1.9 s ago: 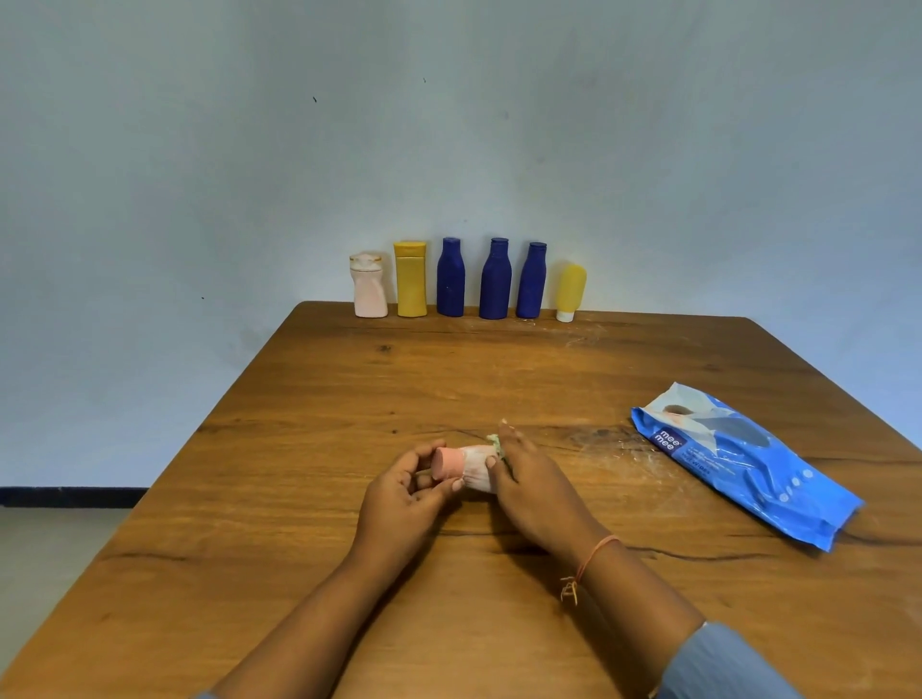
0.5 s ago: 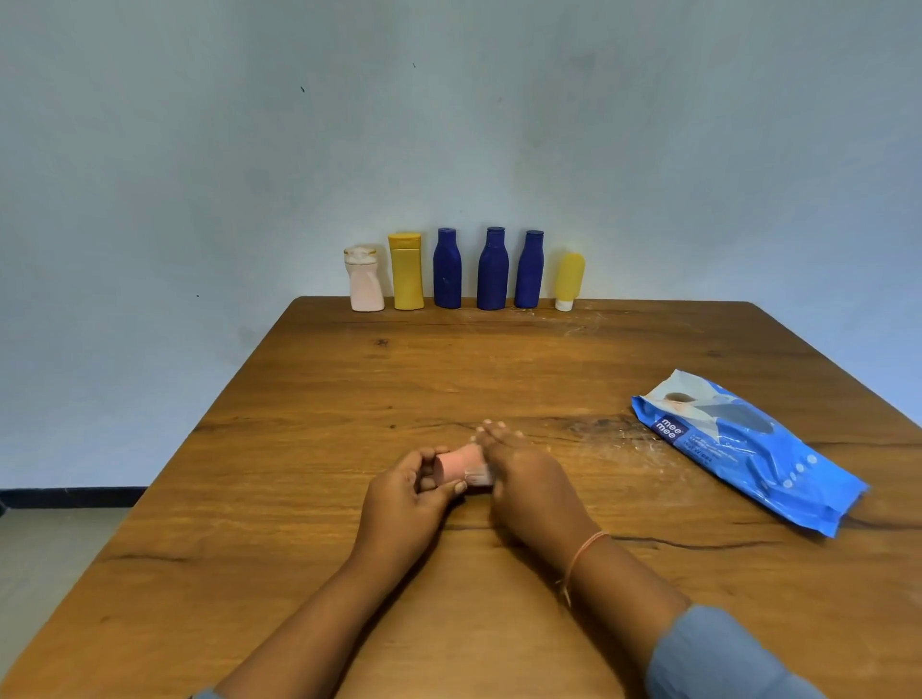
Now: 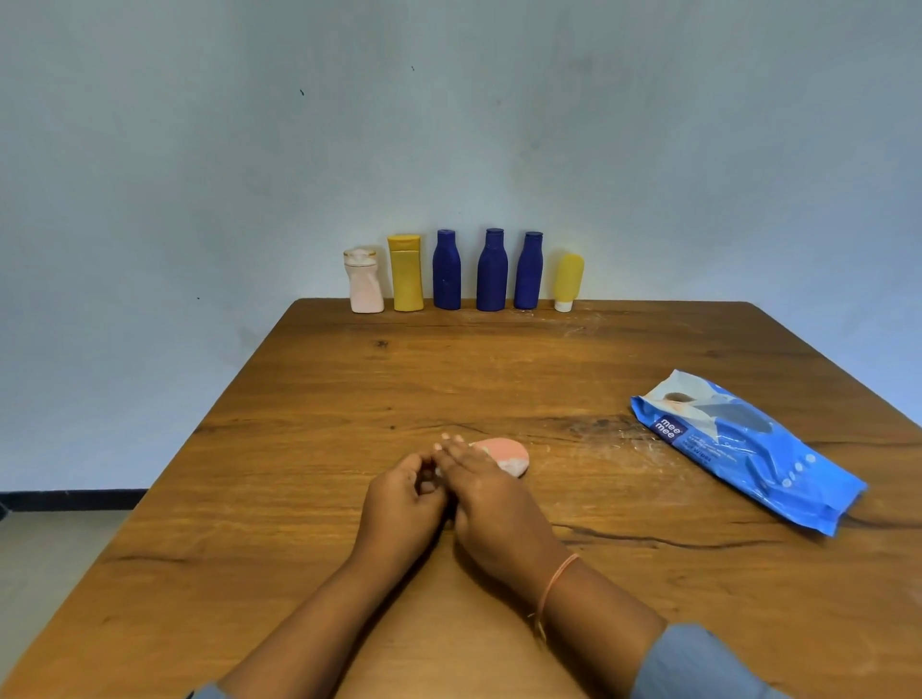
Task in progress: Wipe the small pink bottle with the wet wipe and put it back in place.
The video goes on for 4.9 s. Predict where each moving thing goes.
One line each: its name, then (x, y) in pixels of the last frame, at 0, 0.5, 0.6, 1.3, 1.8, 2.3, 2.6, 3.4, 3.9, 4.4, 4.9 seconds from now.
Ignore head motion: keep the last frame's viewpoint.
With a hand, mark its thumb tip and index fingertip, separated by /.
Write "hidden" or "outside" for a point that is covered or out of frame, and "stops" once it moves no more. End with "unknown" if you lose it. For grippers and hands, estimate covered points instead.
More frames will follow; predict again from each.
small pink bottle: (491, 455) (487, 457) (488, 457) (498, 451) (478, 461) (475, 457) (486, 446) (451, 459) (483, 433) (467, 449) (471, 449)
pale green wet wipe: hidden (469, 453) (472, 453) (491, 445) (479, 444) (466, 443) (459, 442) hidden hidden (480, 417) (495, 415)
left hand: (447, 481)/(453, 457) (440, 478)/(449, 465) (441, 477)/(448, 473) (447, 478)/(454, 445) (458, 483)/(453, 447) (456, 475)/(451, 448) (443, 472)/(450, 460) (449, 464)/(449, 477) (446, 482)/(449, 459) (454, 474)/(438, 455) (455, 473)/(440, 460)
right hand: (458, 479)/(434, 429) (448, 494)/(419, 436) (454, 500)/(424, 441) (456, 472)/(445, 421) (501, 449)/(484, 410) (513, 450)/(494, 407) (438, 487)/(418, 435) (466, 451)/(449, 406) (440, 460)/(431, 410) (489, 446)/(478, 397) (514, 451)/(500, 399)

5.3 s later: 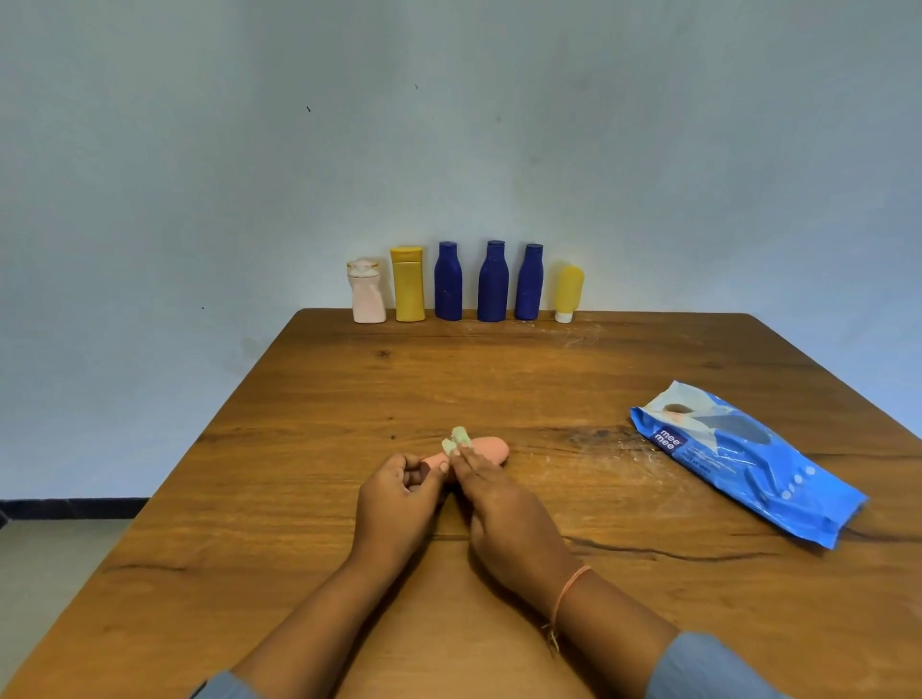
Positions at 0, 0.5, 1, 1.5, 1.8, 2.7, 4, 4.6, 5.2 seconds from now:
small pink bottle: (478, 451) (468, 455) (466, 448) (462, 447) (461, 455) (446, 462) (474, 454) (452, 406) (442, 421)
pale green wet wipe: (457, 440) (493, 425) (442, 435) (473, 445) (487, 451) (490, 431) (501, 431) (448, 445) (447, 453)
left hand: (440, 464)/(436, 470) (453, 494)/(450, 454) (445, 477)/(440, 462) (432, 465)/(434, 467) (441, 465)/(440, 469) (451, 483)/(445, 455) (468, 499)/(457, 461) (461, 435)/(479, 420) (456, 443)/(477, 438)
right hand: (470, 489)/(449, 434) (501, 472)/(500, 416) (465, 480)/(445, 424) (446, 498)/(428, 439) (497, 459)/(479, 403) (461, 457)/(454, 405) (510, 410)/(490, 393) (459, 448)/(448, 391) (457, 456)/(442, 406)

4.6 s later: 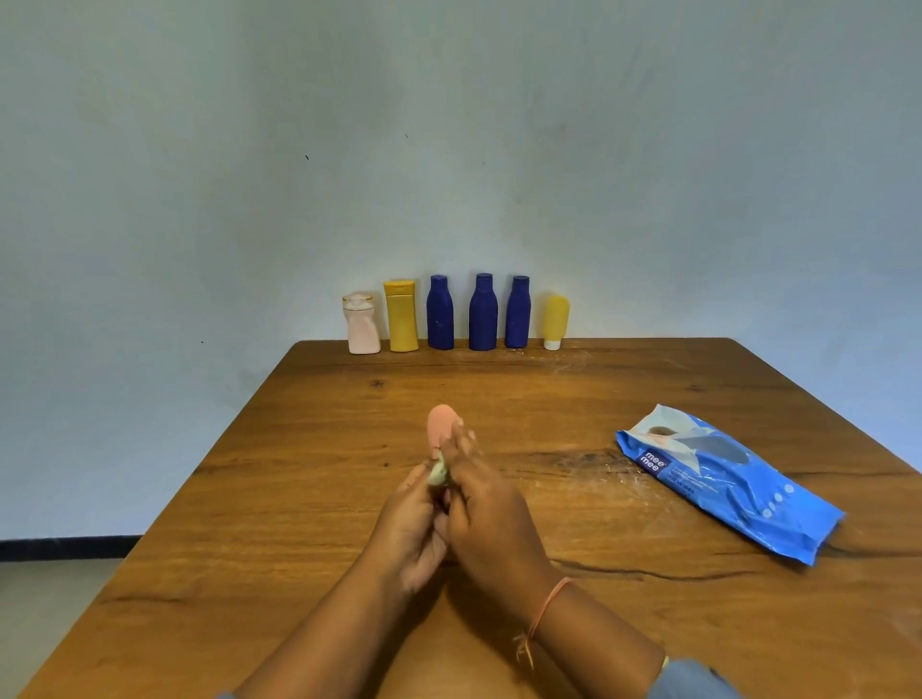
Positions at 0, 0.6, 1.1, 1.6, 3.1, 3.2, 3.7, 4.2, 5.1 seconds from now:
small pink bottle: (442, 432) (433, 447) (452, 464) (421, 459) hidden hidden (426, 440) (418, 439) (545, 358)
pale green wet wipe: (438, 470) (437, 477) (457, 469) (475, 469) (440, 415) (427, 462) (461, 513) (488, 504) (538, 418)
left hand: (451, 460)/(468, 446) (446, 469)/(466, 463) (453, 474)/(474, 477) (411, 448)/(449, 452) (427, 433)/(463, 432) (423, 436)/(456, 427) (437, 445)/(424, 434) (434, 450)/(416, 432) (530, 381)/(526, 357)
right hand: (448, 473)/(438, 417) (447, 480)/(432, 433) (469, 457)/(461, 417) (487, 444)/(474, 415) (420, 488)/(401, 446) (436, 467)/(413, 421) (471, 479)/(447, 459) (484, 465)/(462, 462) (520, 350)/(535, 356)

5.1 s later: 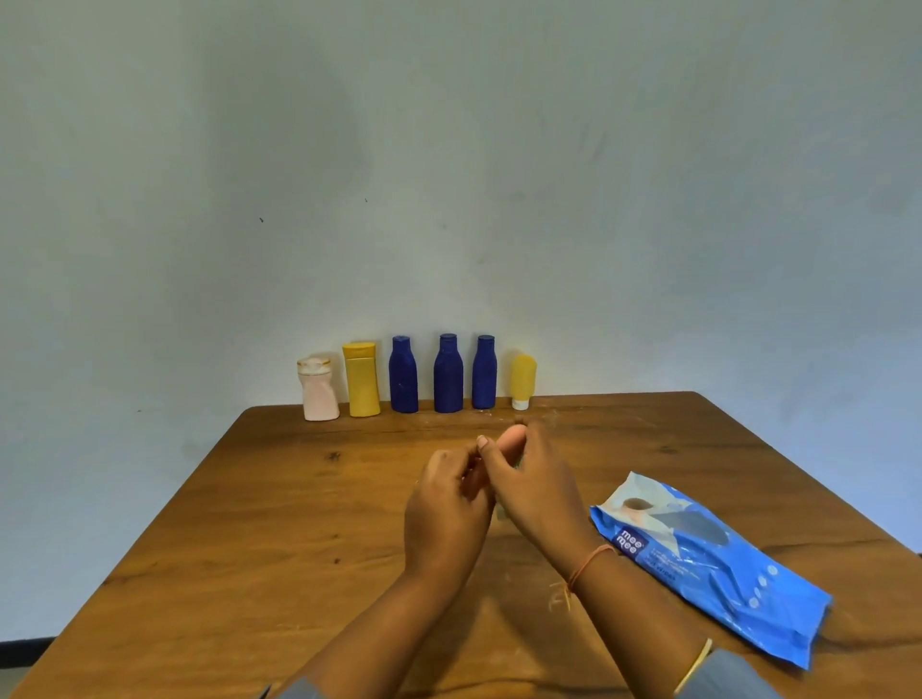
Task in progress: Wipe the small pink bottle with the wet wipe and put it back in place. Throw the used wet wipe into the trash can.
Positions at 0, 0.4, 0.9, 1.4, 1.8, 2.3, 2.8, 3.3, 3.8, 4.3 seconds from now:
small pink bottle: (506, 442) (526, 415) (567, 375) (553, 379) stops
pale green wet wipe: (501, 512) (533, 440) hidden hidden hidden hidden hidden hidden (520, 476) (413, 548)
left hand: (492, 466)/(487, 438) (522, 444)/(492, 400) (501, 442)/(491, 428) (495, 436)/(489, 437) (493, 432)/(491, 439) (493, 430)/(492, 436) (490, 426)/(492, 431) (488, 424)/(488, 426) (495, 497)/(483, 451) (409, 548)/(411, 521)
right hand: (479, 433)/(496, 439) (520, 396)/(535, 394) (560, 355)/(576, 359) (543, 363)/(566, 362) (544, 366)/(571, 364) (545, 366)/(566, 363) (543, 363)/(568, 364) (558, 362)/(593, 357) (531, 463)/(518, 440) (424, 536)/(410, 519)

